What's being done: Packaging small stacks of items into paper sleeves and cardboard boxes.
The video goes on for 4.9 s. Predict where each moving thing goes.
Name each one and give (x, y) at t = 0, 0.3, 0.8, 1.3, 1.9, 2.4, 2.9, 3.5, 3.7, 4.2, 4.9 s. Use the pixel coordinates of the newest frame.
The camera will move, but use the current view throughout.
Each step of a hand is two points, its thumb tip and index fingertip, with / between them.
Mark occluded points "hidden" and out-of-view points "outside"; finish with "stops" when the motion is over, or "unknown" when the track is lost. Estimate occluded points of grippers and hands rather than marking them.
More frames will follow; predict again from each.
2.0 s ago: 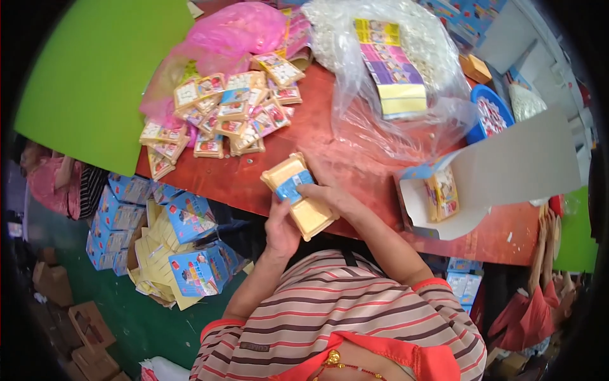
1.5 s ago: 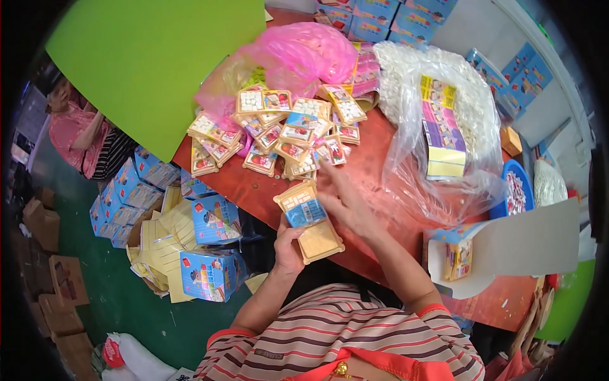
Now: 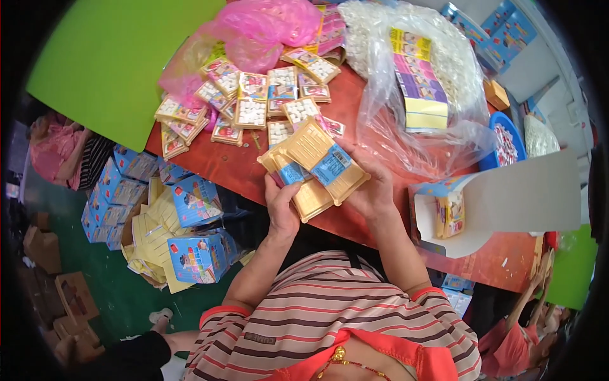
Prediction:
stack of tan candy packs: (297, 186) (317, 182) (350, 190) (349, 201) (376, 211) (383, 199) (377, 180) (392, 226) (451, 279) (462, 301) (461, 264)
blue cardboard display box: (449, 214) (449, 214) (449, 214) (449, 214) (449, 214) (449, 214) (449, 214) (449, 214) (449, 214) (447, 212) (434, 159)
candy pack with pink band: (304, 116) (304, 116) (304, 116) (304, 116) (320, 145) (312, 96) (359, 169) hidden hidden hidden hidden
left hand: (295, 183)/(285, 158) (313, 187)/(300, 158) (342, 209)/(335, 170) (347, 221)/(333, 166) (303, 143)/(331, 125) (310, 101)/(321, 88) (350, 160)/(365, 153) (379, 180)/(385, 151) (448, 172)/(448, 131) (489, 167)/(489, 169) (414, 99)/(417, 91)
right hand: (361, 162)/(335, 140) (350, 186)/(347, 157) (357, 211)/(355, 175) (349, 222)/(358, 184) (374, 231)/(371, 196) (383, 215)/(376, 183) (383, 199)/(379, 166) (390, 259)/(398, 201) (470, 248)/(436, 242) (467, 310)/(474, 276) (459, 286)/(466, 252)

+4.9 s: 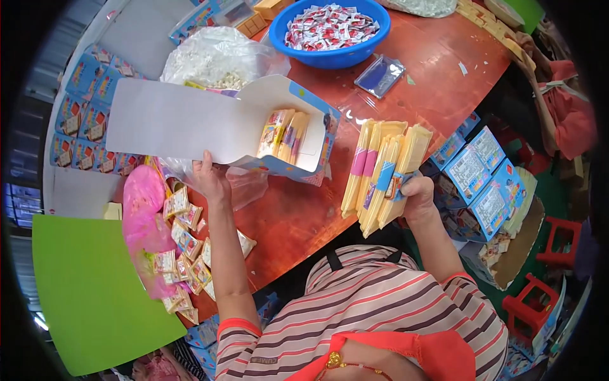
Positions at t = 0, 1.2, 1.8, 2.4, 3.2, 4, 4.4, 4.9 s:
stack of tan candy packs: (384, 175) (398, 138) (358, 127) (322, 199) (325, 251) (310, 252) (304, 224) (277, 224)
blue cardboard display box: (284, 131) (307, 146) (317, 148) stops
left hand: (206, 151)/(204, 141) (241, 177)/(235, 161) (373, 193)/(330, 138) (292, 203)/(317, 168) (301, 241)/(320, 214) (299, 275)/(277, 228) (263, 244)/(257, 221) (260, 242)/(247, 215)
right hand: (408, 193)/(378, 157) (411, 156)/(391, 123) (369, 165)/(394, 91) (357, 222)/(353, 149) (338, 253)/(325, 214) (319, 273)/(309, 217) (315, 239)/(288, 204) (304, 234)/(274, 207)

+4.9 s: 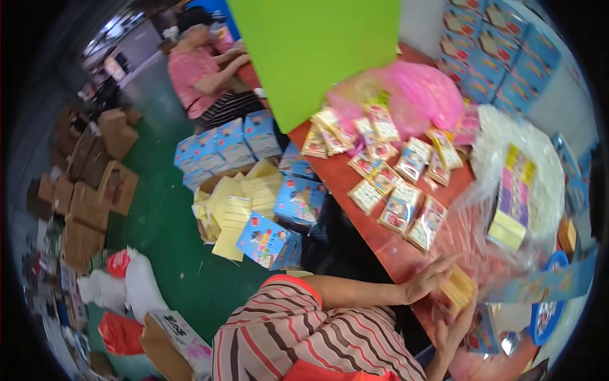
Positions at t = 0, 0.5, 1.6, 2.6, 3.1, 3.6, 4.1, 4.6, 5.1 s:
stack of tan candy packs: (457, 289) (459, 287) outside (510, 321) (500, 312) (488, 324) (494, 328) (494, 322) (488, 326)
left hand: (451, 279)/(460, 254) (450, 274)/(462, 265) (501, 318)/(534, 284) (508, 305)/(522, 282) (505, 304)/(512, 295) (508, 306)/(513, 304) (500, 301)/(508, 293) (495, 299)/(503, 290) (510, 274)/(515, 264)
right hand: (441, 308)/(470, 285) (430, 298)/(444, 284) outside/(514, 350) (504, 331)/(517, 332) (491, 328)/(494, 326) (486, 322)/(488, 316) (496, 315)/(489, 316) (495, 315)/(486, 319) (494, 322)/(483, 339)

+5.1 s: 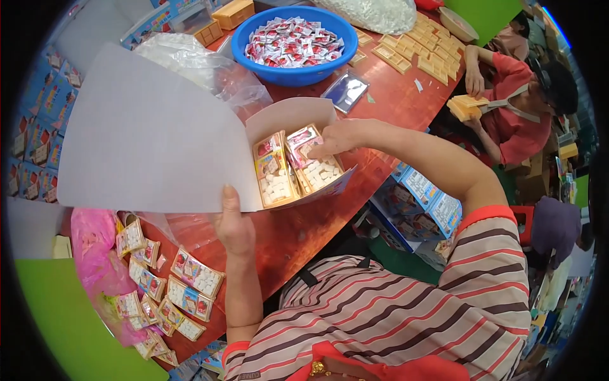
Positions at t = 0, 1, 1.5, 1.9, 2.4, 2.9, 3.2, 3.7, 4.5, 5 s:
stack of tan candy packs: (314, 160) (313, 172) (310, 174) (307, 171) (311, 160) hidden hidden hidden hidden hidden
candy pack with pink band: (197, 272) (197, 272) (197, 272) (197, 272) (197, 272) (197, 272) (197, 272) (195, 275) (197, 262) (322, 182)
left hand: (226, 188)/(218, 168) (275, 250)/(263, 233) (272, 172)/(273, 149) (274, 176)/(272, 148) (282, 172)/(275, 156) (323, 174)/(314, 164) (261, 274)/(247, 263) (232, 284)/(206, 279) (241, 289)/(216, 282) (248, 287)/(220, 275)
right hand: (308, 159)/(334, 156) (295, 169)/(293, 157) (295, 165)/(293, 154) (297, 157)/(285, 142) (303, 142)/(289, 132) (303, 166)/(277, 148) (304, 150)/(283, 138) (295, 244)/(282, 241) (211, 248)/(209, 243) (365, 191)/(345, 141)

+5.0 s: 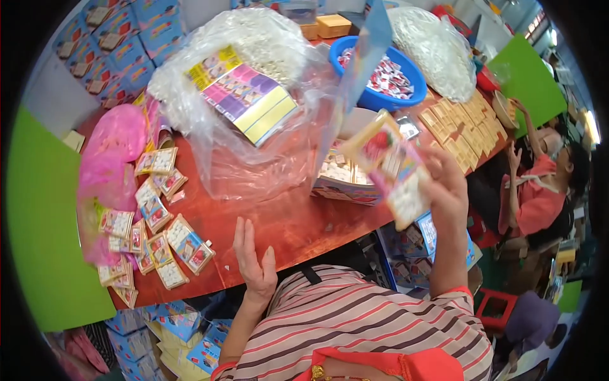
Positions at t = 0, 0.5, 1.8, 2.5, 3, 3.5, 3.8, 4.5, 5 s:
candy pack with pink band: (390, 170) (353, 154) (331, 158) hidden hidden hidden hidden hidden hidden
candy pack with blue band: (189, 244) (189, 244) (189, 244) (189, 244) (189, 244) (189, 244) (189, 244) (174, 255) (189, 247)
candy pack with yellow band: (166, 260) (166, 260) (166, 260) (166, 260) (166, 260) (178, 249) (183, 244) (194, 245) (207, 230)
left hand: (267, 249)/(250, 223) (278, 240)/(272, 214) (312, 226)/(313, 200) (302, 232)/(299, 209) (202, 250)/(182, 238) (183, 262)/(163, 255) (188, 254)/(168, 245) (199, 268)/(177, 257) (179, 261)/(177, 250)
right hand: (420, 186)/(415, 148) (367, 146)/(354, 138) (341, 177)/(337, 166) (341, 182)/(328, 156) (356, 153)/(345, 140) (216, 224)/(220, 209) (194, 239)/(192, 225) (196, 243)/(187, 221) (204, 226)/(197, 214)

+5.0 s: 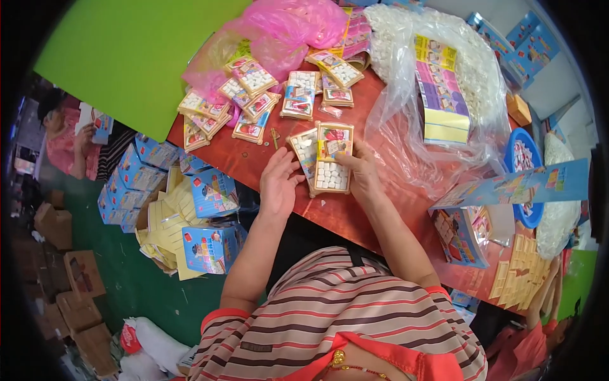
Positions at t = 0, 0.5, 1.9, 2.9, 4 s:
candy pack with blue band: (304, 155) (309, 164) (290, 165) hidden hidden
candy pack with yellow band: (333, 158) (397, 163) (298, 171) (302, 150) (300, 119)
candy pack with blue band: (299, 94) (299, 94) (299, 94) (289, 106) (292, 142)
left hand: (287, 158)/(288, 147) (287, 171)/(296, 150) (294, 180)/(286, 155) (293, 153)/(293, 131) (293, 144)/(293, 123)
right hand: (338, 154)/(338, 139) (404, 154)/(382, 134) (314, 152)/(316, 138) (299, 104)/(297, 108) (311, 125)/(314, 118)

